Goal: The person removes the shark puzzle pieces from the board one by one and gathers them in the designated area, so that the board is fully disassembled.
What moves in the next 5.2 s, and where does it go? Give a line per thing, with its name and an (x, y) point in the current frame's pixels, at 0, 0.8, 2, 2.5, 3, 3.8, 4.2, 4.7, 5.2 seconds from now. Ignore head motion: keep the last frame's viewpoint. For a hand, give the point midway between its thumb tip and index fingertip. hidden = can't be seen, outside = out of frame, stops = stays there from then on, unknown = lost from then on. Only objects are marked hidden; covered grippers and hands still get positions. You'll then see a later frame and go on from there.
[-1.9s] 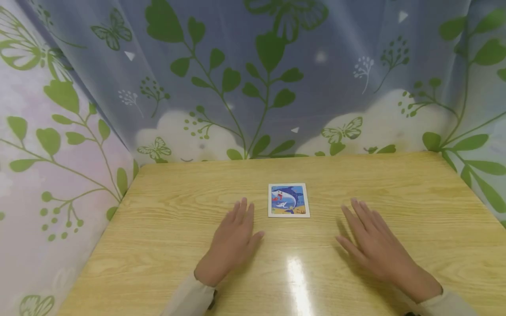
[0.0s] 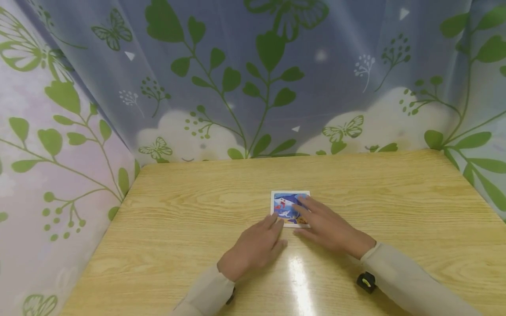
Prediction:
left hand: (282, 226) (280, 223) (276, 198) (277, 198) (277, 198) (277, 197) (277, 197) (277, 195) (276, 193)

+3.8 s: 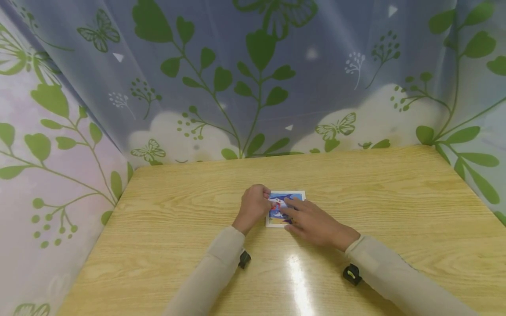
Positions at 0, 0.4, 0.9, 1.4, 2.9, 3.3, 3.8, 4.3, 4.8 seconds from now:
blue and white shark snout puzzle piece: (275, 198) (275, 198) (275, 198) (276, 197) (232, 202) stops
left hand: (272, 197) (272, 197) (272, 194) (270, 192) (230, 198) (230, 199) (230, 197) (248, 195) (266, 202)

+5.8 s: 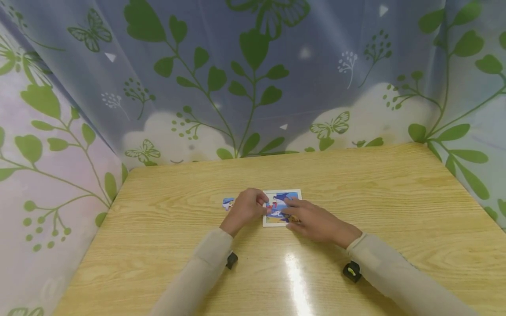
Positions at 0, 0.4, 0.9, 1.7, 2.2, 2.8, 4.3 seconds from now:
red and blue puzzle piece: (271, 208) (271, 207) (271, 206) (263, 208) (245, 211) (231, 213) (227, 213)
left hand: (268, 205) (268, 204) (267, 200) (257, 200) (240, 203) (227, 206) (225, 207)

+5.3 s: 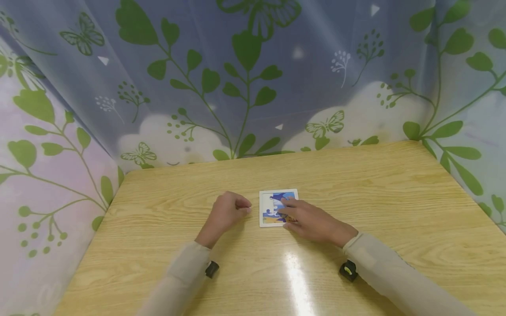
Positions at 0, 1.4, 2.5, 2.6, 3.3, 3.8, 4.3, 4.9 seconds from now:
blue and sandy yellow puzzle piece: (269, 219) (269, 219) (269, 218) (269, 218) (269, 217) (261, 218) (241, 220) (226, 223)
left hand: (250, 206) (265, 215) (266, 215) (266, 215) (265, 210) (257, 209) (238, 213) (224, 216)

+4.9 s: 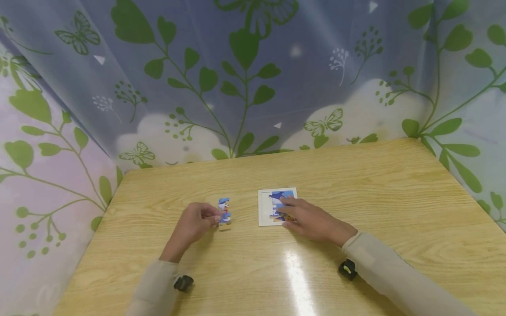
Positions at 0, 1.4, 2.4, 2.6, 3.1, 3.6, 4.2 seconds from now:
left hand: (223, 215) (220, 217) (266, 200) (270, 200) (270, 200) (270, 198) (267, 196)

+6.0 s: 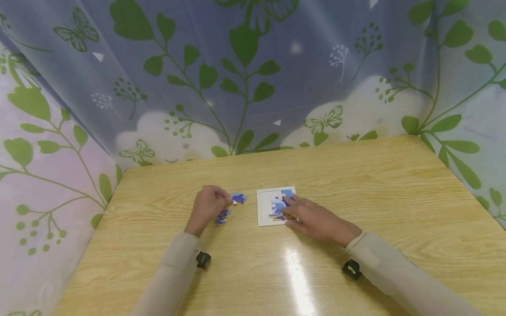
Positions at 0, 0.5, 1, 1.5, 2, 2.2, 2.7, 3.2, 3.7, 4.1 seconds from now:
left hand: (232, 198) (231, 199) (234, 198) (249, 197) (262, 199) (268, 199) (274, 200) (273, 199) stops

